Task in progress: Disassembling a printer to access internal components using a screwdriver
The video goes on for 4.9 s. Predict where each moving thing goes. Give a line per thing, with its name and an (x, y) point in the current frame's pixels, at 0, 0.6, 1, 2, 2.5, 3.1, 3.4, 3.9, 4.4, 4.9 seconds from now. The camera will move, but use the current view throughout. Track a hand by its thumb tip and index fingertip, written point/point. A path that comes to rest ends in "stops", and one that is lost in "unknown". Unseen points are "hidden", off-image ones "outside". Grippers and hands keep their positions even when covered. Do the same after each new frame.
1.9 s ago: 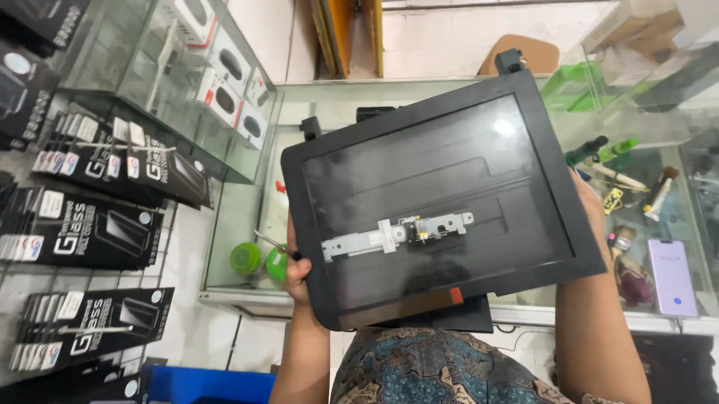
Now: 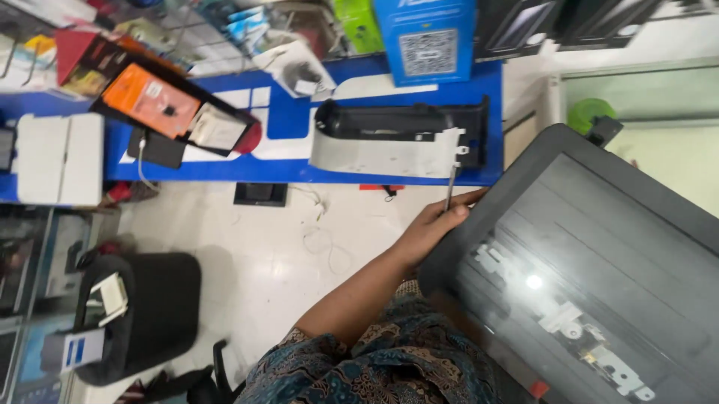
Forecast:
black scanner unit with glass: (584, 286) (583, 260) (583, 251) (419, 136) (415, 133) (418, 137) (533, 116) stops
screwdriver: (451, 191) (313, 140) (207, 203) (300, 168) (315, 155) (319, 140) (390, 180) (528, 256) (672, 221) (680, 221)
black and white printer side cover: (399, 139) (404, 137) (308, 214) (400, 153) (413, 145) (419, 132) (411, 120) stops
left hand: (468, 206)/(487, 188) (321, 153)/(318, 151) (216, 209)/(216, 209) (306, 174)/(309, 176) (319, 160)/(318, 156) (330, 145)/(321, 143) (281, 163)/(289, 157) (536, 269)/(543, 271) (675, 238)/(682, 211) (676, 228)/(686, 219)

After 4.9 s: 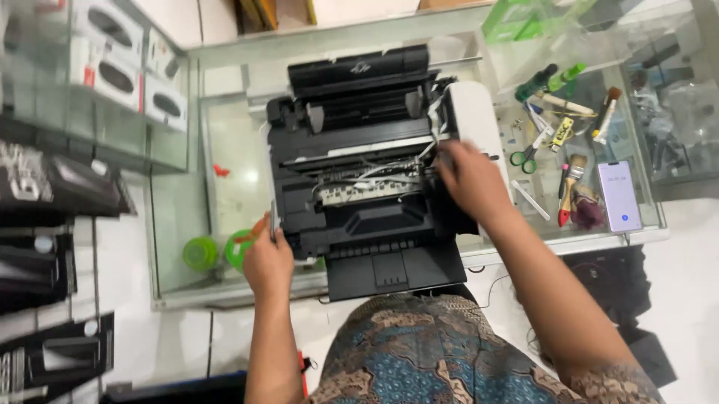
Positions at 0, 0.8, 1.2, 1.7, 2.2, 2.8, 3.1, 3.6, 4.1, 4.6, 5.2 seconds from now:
screwdriver: (272, 224) (273, 224) (273, 219) (273, 221) (272, 219) (270, 226) (271, 224) (271, 228) (256, 229) (258, 233) (264, 231)
left hand: (277, 230)/(271, 217) (278, 229)/(271, 216) (274, 232)/(268, 213) (272, 234)/(266, 215) (273, 232)/(267, 213) (275, 232)/(268, 216) (278, 229)/(270, 217) (278, 233)/(270, 221) (268, 233)/(259, 232) (269, 238)/(258, 230) (274, 234)/(265, 224)
right hand: (439, 166)/(438, 146) (430, 152)/(434, 147) (375, 102)/(374, 29) (376, 81)/(382, 65) (311, 112)/(307, 111) (326, 128)/(326, 128) (423, 116)/(439, 108) (446, 124)/(450, 122) (555, 188)/(546, 182) (515, 129)/(513, 113) (523, 141)/(519, 133)

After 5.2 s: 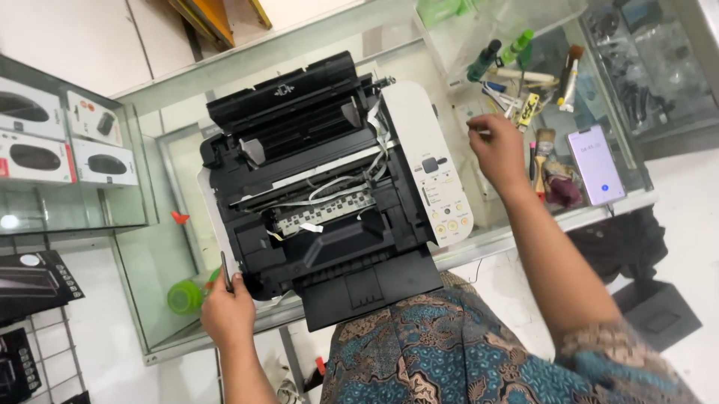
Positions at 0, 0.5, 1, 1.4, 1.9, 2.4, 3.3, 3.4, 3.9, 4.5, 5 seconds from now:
screwdriver: (227, 275) (233, 273) (224, 277) (227, 273) (230, 269) (231, 270) (223, 275) (215, 274) (414, 259) (439, 236) (459, 211)
left hand: (237, 277)/(228, 267) (239, 277)/(231, 266) (237, 278)/(232, 281) (235, 274)/(225, 269) (235, 274)/(229, 263) (240, 276)/(233, 265) (231, 274)/(221, 266) (221, 274)/(208, 259) (434, 276)/(395, 222) (467, 251)/(420, 201) (483, 225)/(430, 183)
right hand: (473, 133)/(468, 125) (425, 145)/(413, 124) (484, 237)/(494, 220) (478, 227)/(486, 212) (420, 215)/(461, 166) (414, 216)/(461, 177) (451, 191)/(457, 189) (445, 203)/(464, 200) (444, 211)/(453, 207) (483, 206)/(466, 193) (462, 214)/(457, 221)

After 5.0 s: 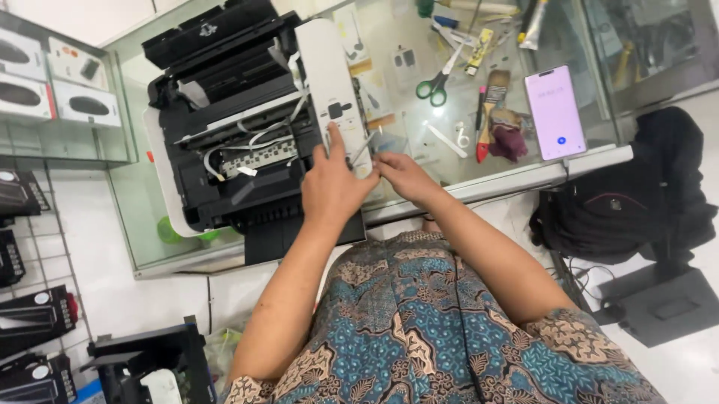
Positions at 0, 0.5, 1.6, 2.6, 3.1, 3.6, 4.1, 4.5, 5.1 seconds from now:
screwdriver: (357, 155) (356, 168) (282, 156) (302, 85) (243, 77) (212, 104) (155, 179) (178, 210) (178, 215)
left hand: (379, 171)/(331, 125) (380, 173)/(335, 135) (292, 168)/(288, 164) (302, 103)/(307, 112) (243, 87)/(251, 96) (214, 71)/(225, 81) (147, 157)/(157, 145) (173, 190)/(179, 180) (178, 198)/(188, 190)
right hand: (372, 161)/(366, 168) (375, 160)/(368, 160) (331, 171)/(355, 117) (311, 166)/(353, 115) (313, 167)/(353, 117) (310, 155)/(332, 107) (272, 150)/(251, 131) (275, 130)/(264, 124) (261, 104)/(259, 97)

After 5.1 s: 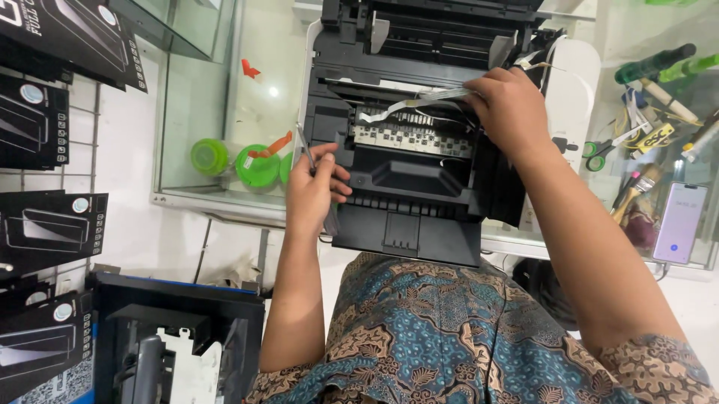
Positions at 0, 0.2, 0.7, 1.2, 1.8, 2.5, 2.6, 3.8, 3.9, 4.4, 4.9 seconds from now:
screwdriver: (315, 174) (323, 167) (326, 167) (327, 166) (314, 183) (300, 201) (284, 204) (317, 223) (315, 221) (307, 216) (332, 249)
left hand: (328, 156)/(335, 149) (338, 157)/(344, 151) (339, 159)/(348, 152) (343, 159)/(350, 152) (344, 160)/(352, 154) (293, 171)/(302, 164) (288, 184)/(287, 176) (326, 195)/(321, 191) (324, 197)/(322, 192) (313, 189)/(315, 199) (277, 221)/(315, 196)
right hand: (470, 96)/(468, 87) (449, 128)/(444, 111) (448, 154)/(444, 155) (649, 40)/(655, 39) (551, 138)/(533, 109) (431, 168)/(450, 122) (445, 162)/(474, 105) (358, 201)/(339, 168) (355, 199)/(331, 163) (360, 190)/(334, 164) (365, 268)/(351, 205)

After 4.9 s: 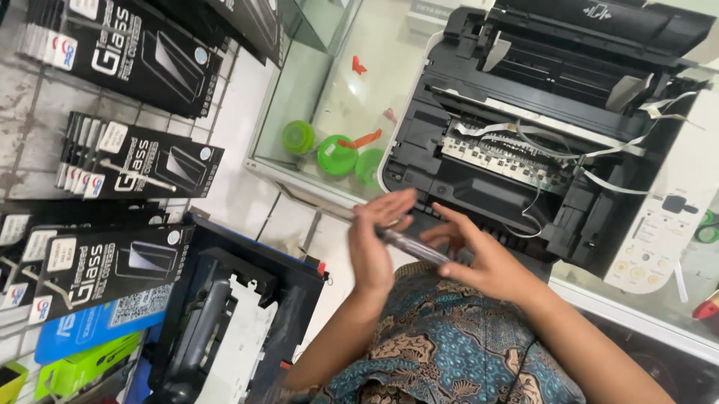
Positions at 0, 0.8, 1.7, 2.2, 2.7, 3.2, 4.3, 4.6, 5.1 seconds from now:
screwdriver: (407, 244) (493, 218) (510, 251) (486, 285) (378, 189) (357, 163) (372, 140) (375, 130) (440, 48)
left hand: (364, 204)/(403, 191) (483, 242)/(491, 242) (487, 252)/(507, 240) (492, 290)/(500, 283) (399, 198)/(365, 164) (353, 162)/(335, 155) (385, 146)/(372, 127) (388, 132)/(379, 117) (453, 58)/(448, 45)
right hand: (435, 270)/(433, 208) (504, 214)/(479, 196) (553, 283)/(542, 261) (504, 291)/(508, 311) (411, 210)/(403, 199) (442, 184)/(451, 148) (429, 150)/(436, 148) stops

